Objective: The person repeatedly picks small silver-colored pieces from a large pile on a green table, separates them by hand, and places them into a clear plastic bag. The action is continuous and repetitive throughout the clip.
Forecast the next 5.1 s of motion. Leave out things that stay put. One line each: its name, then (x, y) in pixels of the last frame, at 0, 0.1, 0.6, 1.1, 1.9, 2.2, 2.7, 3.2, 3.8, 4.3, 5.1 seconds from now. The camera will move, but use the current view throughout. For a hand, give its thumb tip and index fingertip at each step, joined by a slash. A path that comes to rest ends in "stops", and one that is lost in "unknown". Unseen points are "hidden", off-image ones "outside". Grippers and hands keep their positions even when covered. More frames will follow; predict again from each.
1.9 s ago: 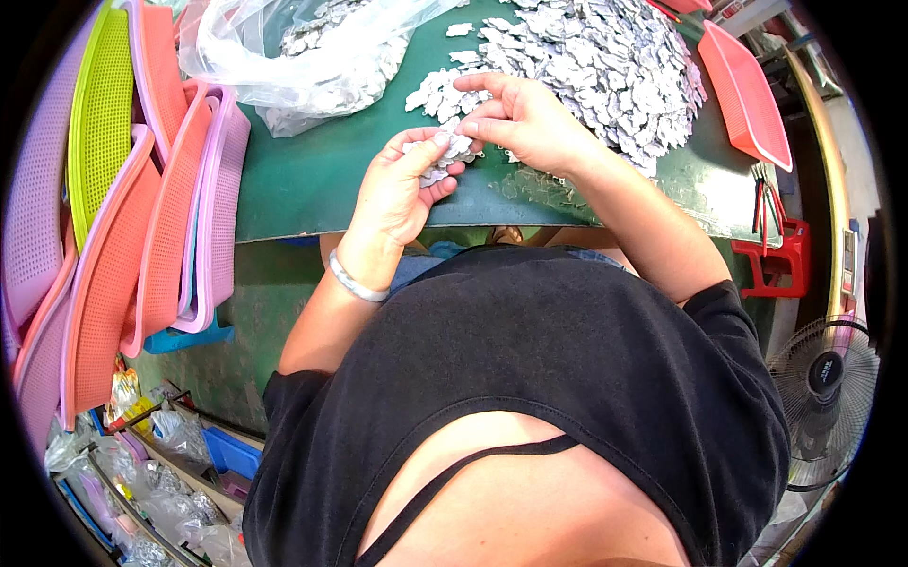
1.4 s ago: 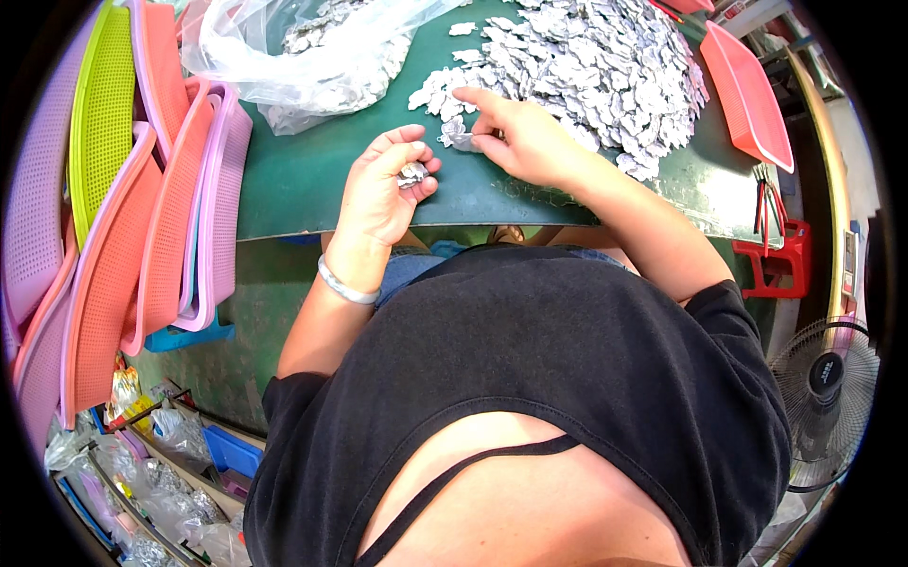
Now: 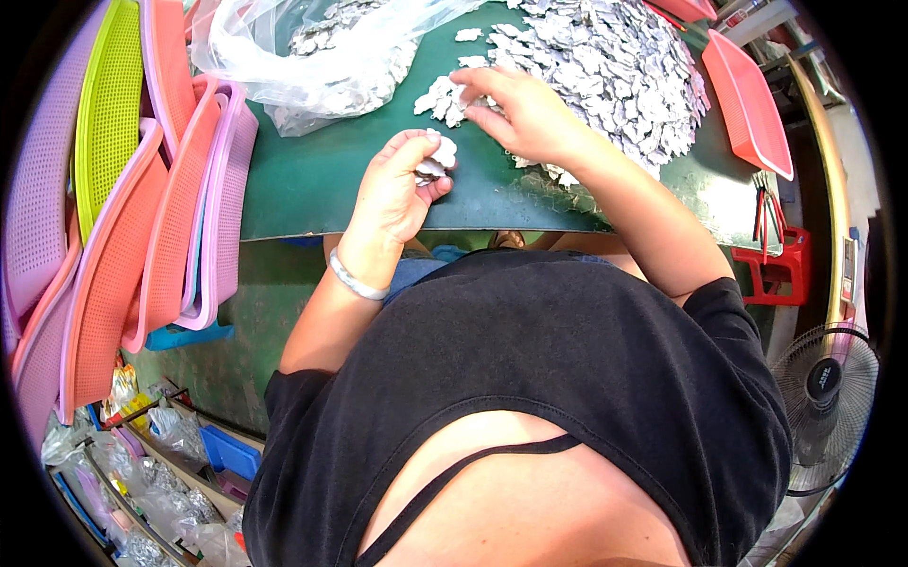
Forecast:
handful of small silver pieces: (433, 162) (427, 166) (420, 175) (420, 177) (424, 174) (421, 166) (426, 168) (423, 166) (436, 173) (427, 170) (439, 174)
left hand: (432, 139)/(434, 139) (426, 141)/(427, 139) (423, 143)/(428, 141) (422, 144)/(426, 141) (430, 138)/(430, 140) (409, 136)/(420, 140) (428, 133)/(425, 135) (419, 139)/(417, 140) (439, 137)/(440, 134) (424, 142)/(425, 135) (444, 135)/(445, 142)
right hand: (476, 117)/(456, 81) (484, 115)/(455, 79) (497, 125)/(457, 87) (483, 145)/(440, 108) (468, 124)/(439, 90) (464, 125)/(435, 102) (457, 118)/(440, 86) (475, 143)/(443, 105) (475, 121)/(456, 85) (497, 122)/(468, 86) (487, 125)/(467, 88)

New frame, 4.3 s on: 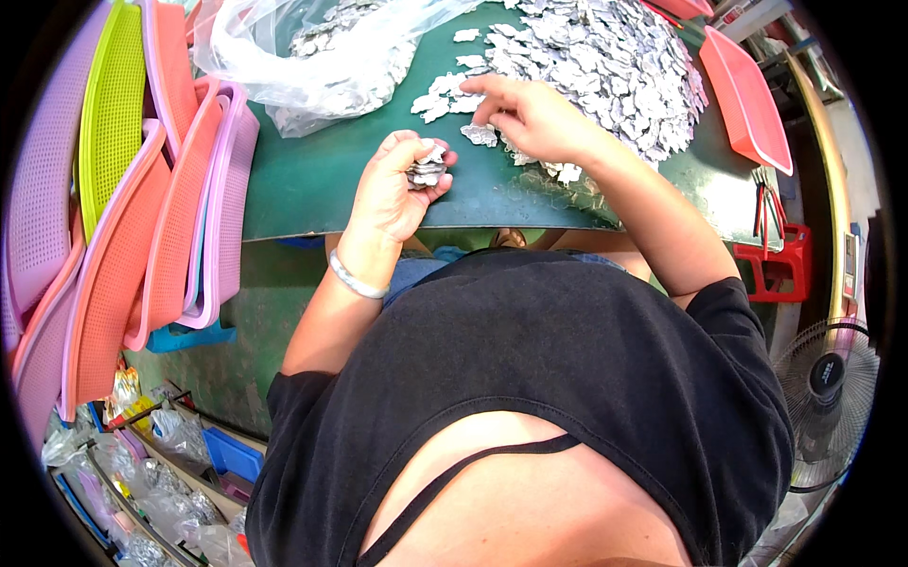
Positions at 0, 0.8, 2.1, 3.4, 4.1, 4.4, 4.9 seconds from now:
handful of small silver pieces: (427, 169) (439, 173) (423, 86) hidden hidden hidden hidden
left hand: (424, 141)/(424, 135) (443, 135)/(444, 141) (420, 50)/(417, 30) (516, 137)/(521, 129) (542, 142)/(539, 132) (521, 137)/(522, 139) (521, 141)/(521, 123)
right hand: (495, 121)/(467, 86) (486, 124)/(465, 88) (557, 78)/(545, 46) (572, 148)/(569, 106) (577, 129)/(578, 90) (553, 160)/(547, 111) (568, 130)/(559, 101)

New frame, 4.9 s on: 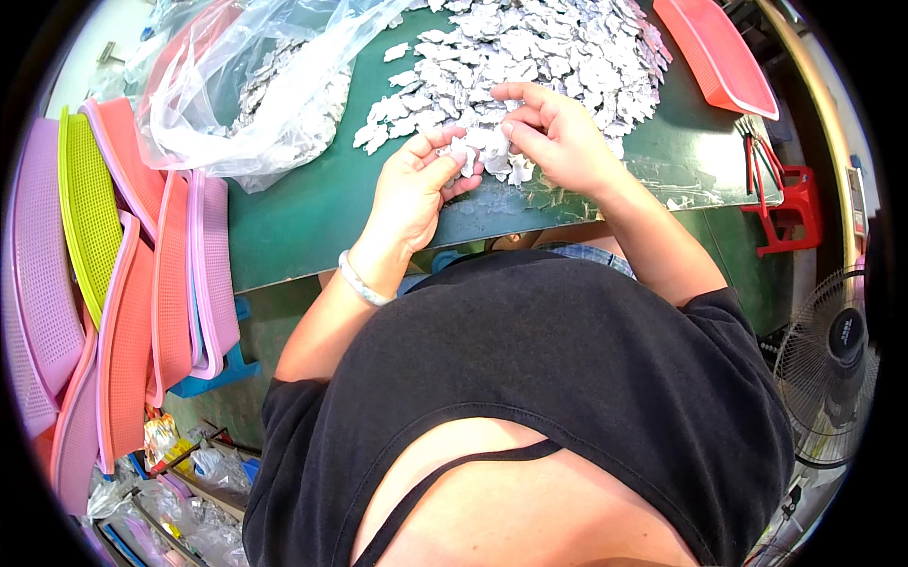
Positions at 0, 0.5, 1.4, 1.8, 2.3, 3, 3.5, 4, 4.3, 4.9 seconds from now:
handful of small silver pieces: (460, 160) (467, 158) (436, 184) (434, 191) (442, 183) (442, 192) (446, 186) (447, 186) (449, 180) (424, 186)
left hand: (462, 153)/(462, 132) (465, 157)/(466, 140) (437, 163)/(444, 151) (435, 162)/(441, 151) (444, 153)/(443, 153) (451, 164)/(452, 153) (449, 162)/(443, 165) (451, 167)/(441, 162) (454, 165)/(450, 157) (422, 170)/(420, 153)
right hand: (509, 128)/(495, 100) (503, 133)/(484, 107) (486, 139)/(458, 114) (484, 142)/(455, 113) (495, 166)/(467, 118) (499, 161)/(478, 121) (482, 165)/(457, 127) (484, 147)/(467, 112) (477, 148)/(459, 117) (482, 164)/(456, 130)

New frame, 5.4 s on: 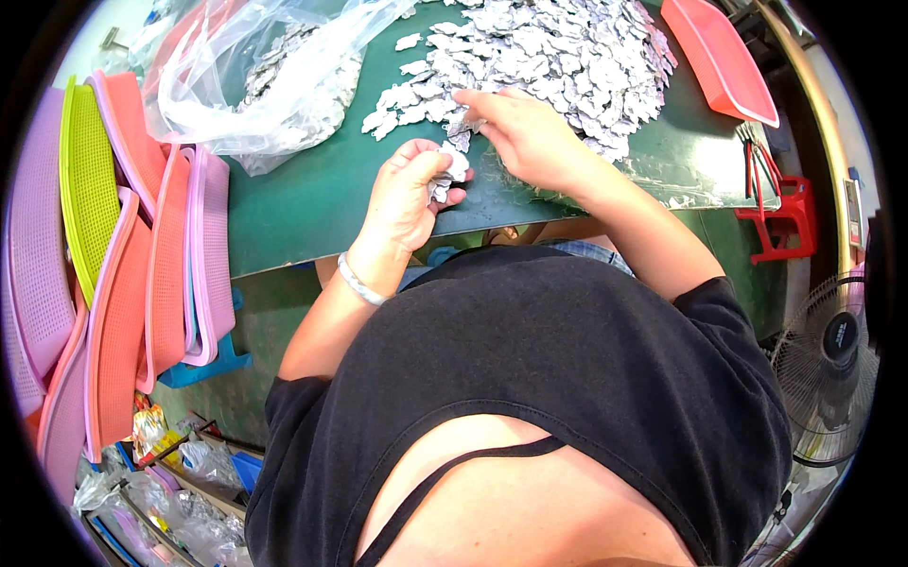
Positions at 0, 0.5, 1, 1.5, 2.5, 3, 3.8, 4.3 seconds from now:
handful of small silver pieces: (445, 174) (430, 182) (438, 182) (436, 184) (433, 178) (410, 171) (436, 133) hidden
left hand: (447, 155)/(442, 152) (435, 155)/(437, 142) (442, 152)/(443, 147) (440, 151)/(443, 146) (433, 145)/(433, 139) (405, 148)/(406, 145) (436, 110)/(435, 95) (303, 21)/outside
right hand: (489, 129)/(462, 97) (494, 137)/(470, 93) (483, 149)/(471, 97) (486, 140)/(473, 97) (464, 122)/(447, 90) (461, 146)/(435, 116) (522, 111)/(500, 77) (548, 176)/(526, 141)

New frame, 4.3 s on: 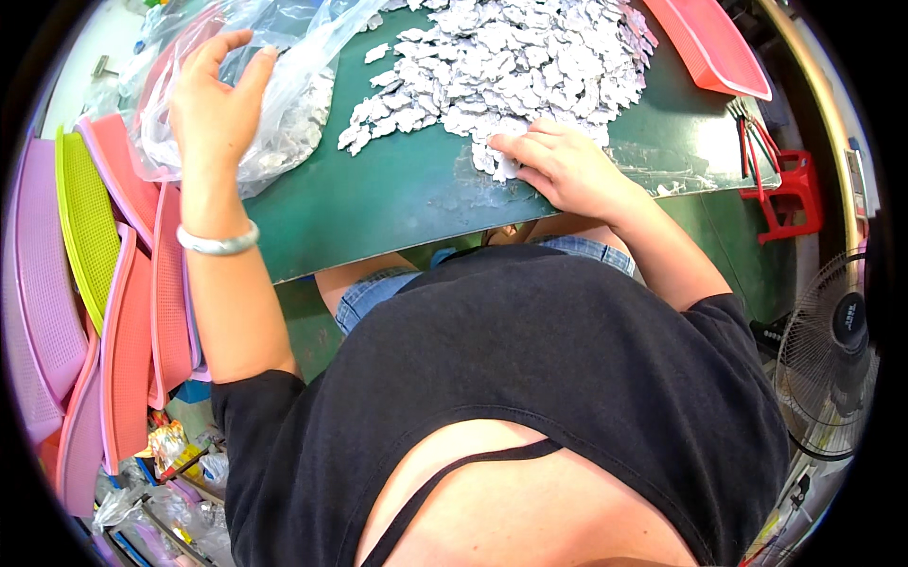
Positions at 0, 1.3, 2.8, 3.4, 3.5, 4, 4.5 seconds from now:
handful of small silver pieces: hidden (471, 160) (448, 183) (449, 180) (452, 179) (465, 179) (416, 182)
left hand: (259, 56)/(242, 37) (460, 151)/(465, 149) (459, 159)/(464, 149) (464, 149)/(463, 154) (459, 149)/(459, 155) (464, 155)/(463, 156) (410, 153)/(425, 145)
right hand: (524, 175)/(496, 142) (531, 150)/(523, 107) (507, 156)/(484, 122) (514, 163)/(486, 127) (515, 165)/(486, 134) (499, 149)/(480, 115) (486, 160)/(457, 130)

